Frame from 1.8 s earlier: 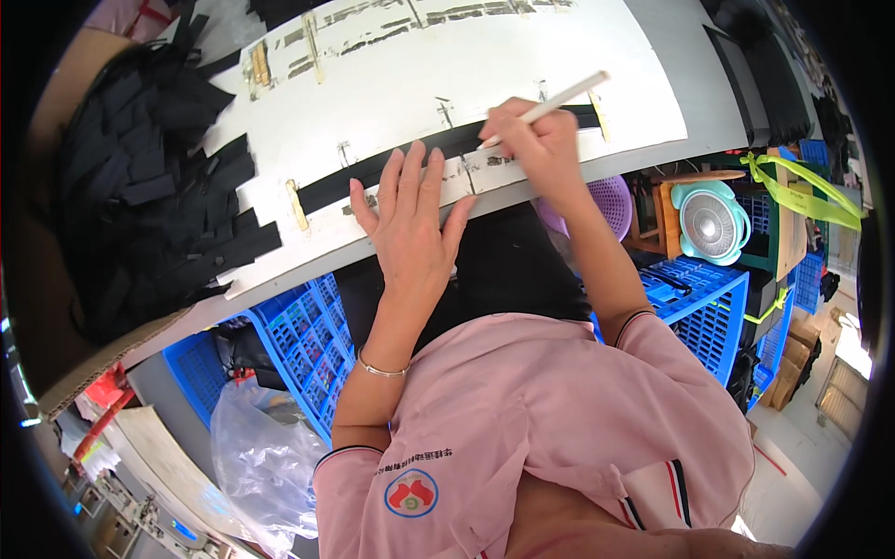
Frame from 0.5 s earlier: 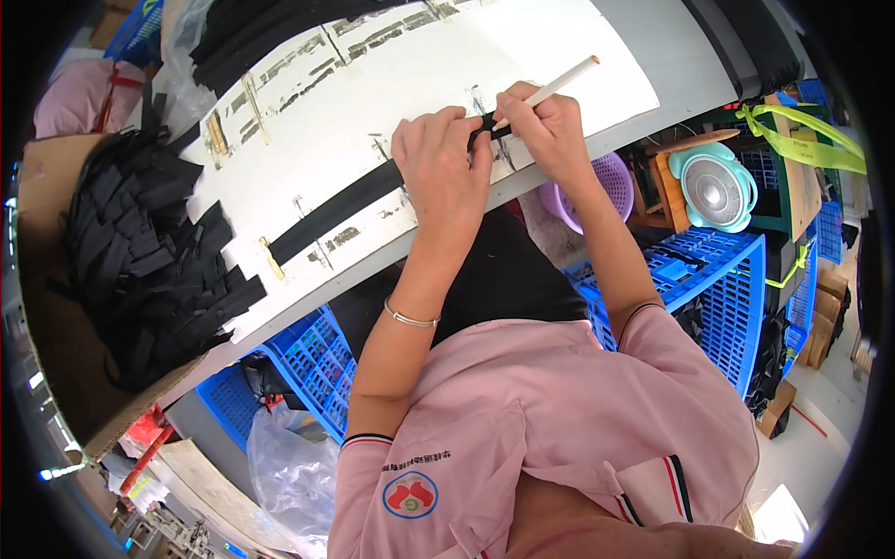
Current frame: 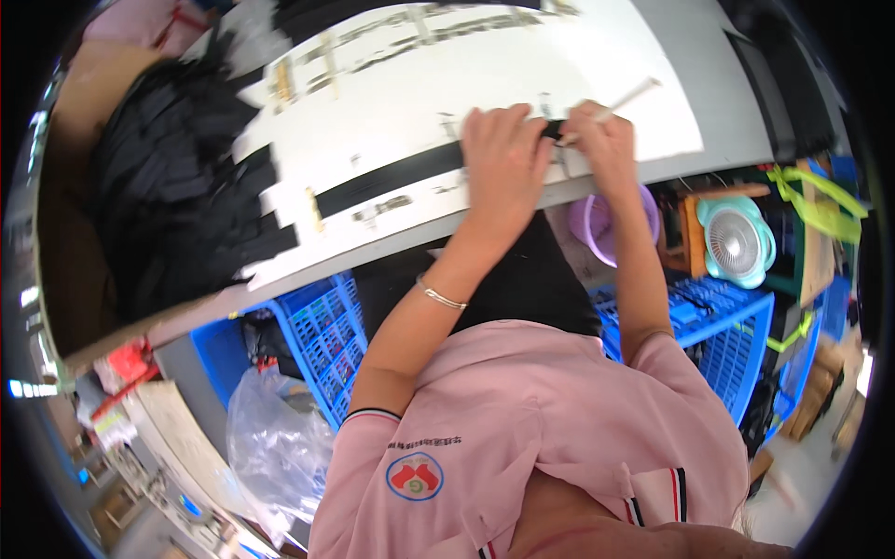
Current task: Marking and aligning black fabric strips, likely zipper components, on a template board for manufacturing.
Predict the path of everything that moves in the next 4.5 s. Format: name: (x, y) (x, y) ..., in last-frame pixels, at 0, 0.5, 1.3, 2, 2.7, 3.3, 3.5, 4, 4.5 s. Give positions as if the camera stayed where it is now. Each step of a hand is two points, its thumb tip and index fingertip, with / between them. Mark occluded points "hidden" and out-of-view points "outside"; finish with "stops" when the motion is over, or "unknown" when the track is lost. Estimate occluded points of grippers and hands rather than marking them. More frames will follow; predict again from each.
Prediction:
white marking pencil: (610, 110) (636, 114) (629, 119) (566, 171) (628, 173) (430, 149) (429, 151) (425, 152) (445, 151)
black zipper strip: (461, 154) (434, 94) stops
black zipper strip: hidden hidden (259, 239) (396, 181) (457, 156) (441, 161) (437, 161) (444, 161) (448, 161)
left hand: (546, 143)/(540, 124) (488, 120)/(470, 86) (271, 245)/(268, 231) (524, 167)/(507, 122) (394, 225)/(354, 190) stops
right hand: (575, 113)/(566, 128) (602, 97)/(586, 102) (593, 94)/(581, 84) (537, 148)/(536, 123) (607, 135)/(601, 117) (379, 162)/(382, 164) (382, 165)/(387, 166) (379, 175)/(389, 181) (396, 177)/(401, 185)

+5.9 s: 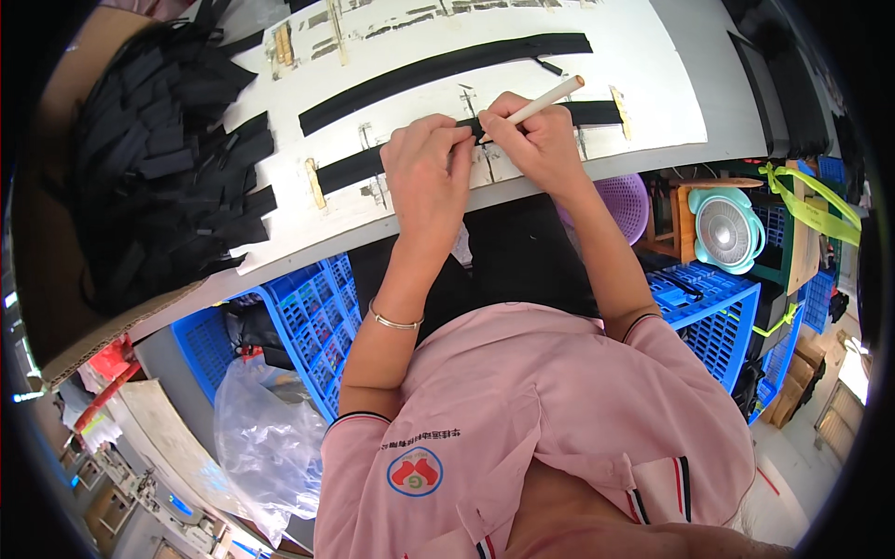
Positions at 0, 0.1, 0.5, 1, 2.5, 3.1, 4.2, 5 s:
white marking pencil: (533, 108) (530, 108) (639, 90) (613, 93) (642, 97) (634, 103) (600, 171) (563, 138)
black zipper strip: (468, 131) (470, 131) (477, 130) (469, 136) (437, 53) (436, 65) stops
black zipper strip: hidden hidden hidden hidden hidden (228, 147) (470, 133) (464, 136)
left hand: (469, 143)/(464, 135) (468, 145)/(465, 137) (463, 143)/(459, 138) (553, 125)/(551, 114) (507, 74)/(487, 41) (264, 140)/(264, 122) (491, 179)/(478, 135) (399, 202)/(364, 164)
right hand: (486, 119)/(489, 128) (482, 118)/(485, 128) (596, 81)/(583, 90) (574, 86)/(569, 99) (607, 81)/(598, 88) (594, 86)/(587, 97) (584, 147)/(590, 113) (519, 122)/(500, 103)

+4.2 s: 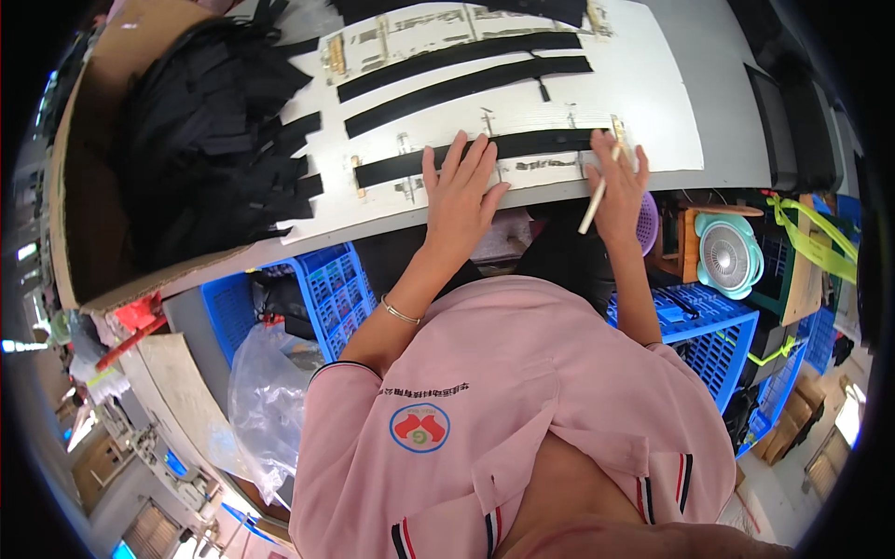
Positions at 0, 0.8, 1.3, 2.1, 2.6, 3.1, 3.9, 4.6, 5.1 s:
white marking pencil: (600, 189) (564, 159) (466, 142) (461, 150) (563, 124) (549, 133) (539, 139) (623, 127) (623, 132)
left hand: (504, 187)/(496, 149) (425, 199)/(399, 164) (431, 198)/(401, 166) (429, 197)/(399, 165) (423, 200)/(395, 168) (504, 200)/(486, 152) (500, 196)/(483, 156) (551, 167)/(547, 142) (562, 151)/(560, 138)
right hand: (589, 166)/(595, 137) (528, 143)/(516, 125) (424, 145)/(421, 148) (418, 162)/(422, 166) (521, 117)/(512, 127) (509, 126)/(504, 135) (504, 141)/(504, 151) (588, 115)/(577, 125) (590, 122)/(581, 135)

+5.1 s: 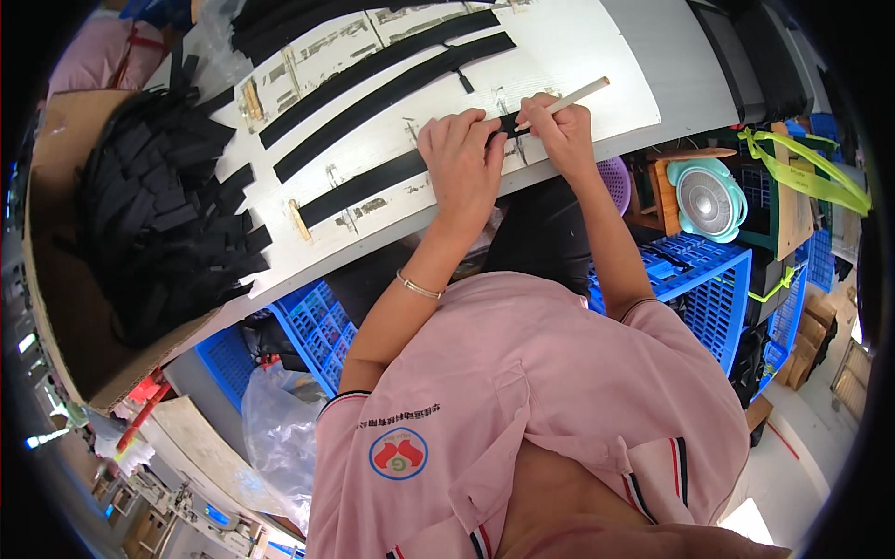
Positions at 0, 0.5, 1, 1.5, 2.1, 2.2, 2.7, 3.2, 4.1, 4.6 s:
white marking pencil: (564, 102) (580, 97) (575, 99) (568, 107) (477, 66) (461, 80) (379, 183) (564, 112) (580, 160) (452, 159)
black zipper strip: (389, 94) (389, 94) (389, 94) (389, 94) (365, 79) stops
black zipper strip: (424, 159) (422, 157) (424, 155) (417, 161) (378, 44) (400, 48) stops
black zipper strip: hidden hidden hidden (225, 222) (259, 221) (260, 221) (292, 210) (413, 154) (435, 159) (424, 163)
left hand: (501, 139)/(495, 126) (432, 148)/(416, 129) (223, 203)/(203, 212) (230, 206)/(213, 224) (257, 222)/(237, 203) (266, 231)/(245, 209) (312, 210)/(287, 191) (411, 160)/(403, 139) (385, 221)/(336, 196) (389, 220)/(338, 194)
right hand: (524, 101)/(519, 116) (546, 90)/(533, 106) (538, 89)/(525, 96) (524, 95)/(512, 93) (447, 55)/(452, 38) (422, 72)/(425, 54) (357, 175)/(349, 163) (551, 111)/(560, 89) (568, 138)/(565, 115) (406, 168)/(392, 165)

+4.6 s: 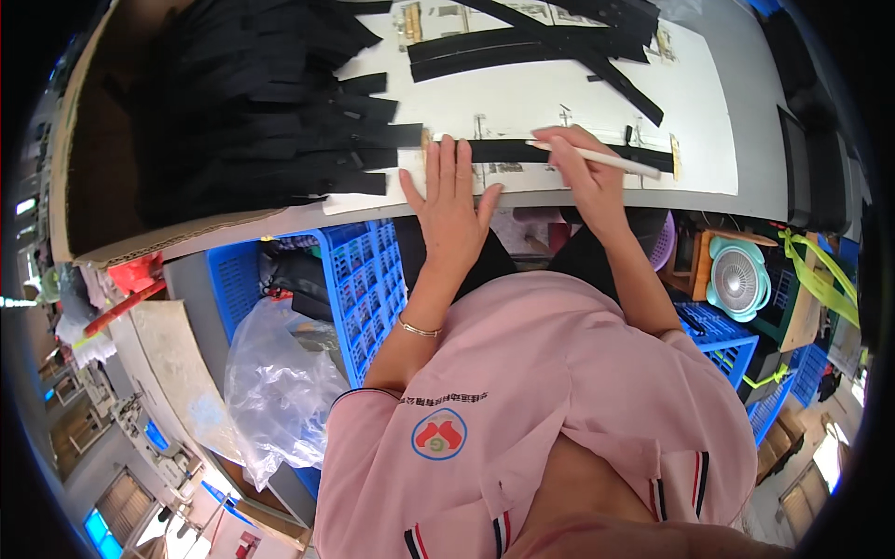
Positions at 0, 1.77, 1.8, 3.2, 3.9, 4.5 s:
white marking pencil: (596, 157) (623, 144) (622, 144) (687, 156) (669, 150) (665, 152)
left hand: (495, 189)/(460, 144) (492, 189)/(457, 149) (491, 189)/(456, 148) (550, 192)/(546, 157) (620, 163)/(623, 154) (619, 163)/(622, 153)
right hand: (554, 146)/(538, 139) (585, 129)/(577, 136) (588, 129)/(580, 135) (661, 139)/(648, 143) (645, 136)/(635, 141) (640, 143)/(633, 149)

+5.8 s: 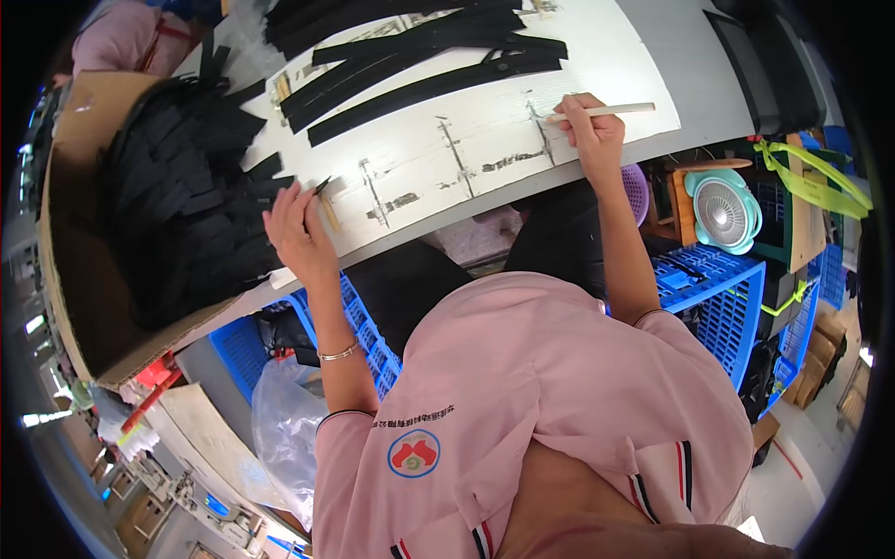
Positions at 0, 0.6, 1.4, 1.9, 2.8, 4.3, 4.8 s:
white marking pencil: (601, 110) (551, 187) (597, 166) (428, 155) (426, 162) (505, 128) (588, 149)
black zipper strip: (287, 210) (427, 170) (456, 154) (453, 158) (450, 158) (454, 156) (453, 149)
left hand: (311, 199)/(310, 191) (493, 146)/(498, 124) (395, 215)/(368, 187) (404, 212)/(372, 187) (404, 212)/(373, 188) (465, 189)/(456, 163) (476, 178)/(464, 155)
right hand: (564, 100)/(554, 106) (534, 171)/(536, 142) (580, 139)/(576, 109) (384, 169)/(384, 167) (391, 179)/(392, 184) (470, 139)/(476, 148) (566, 132)/(567, 109)

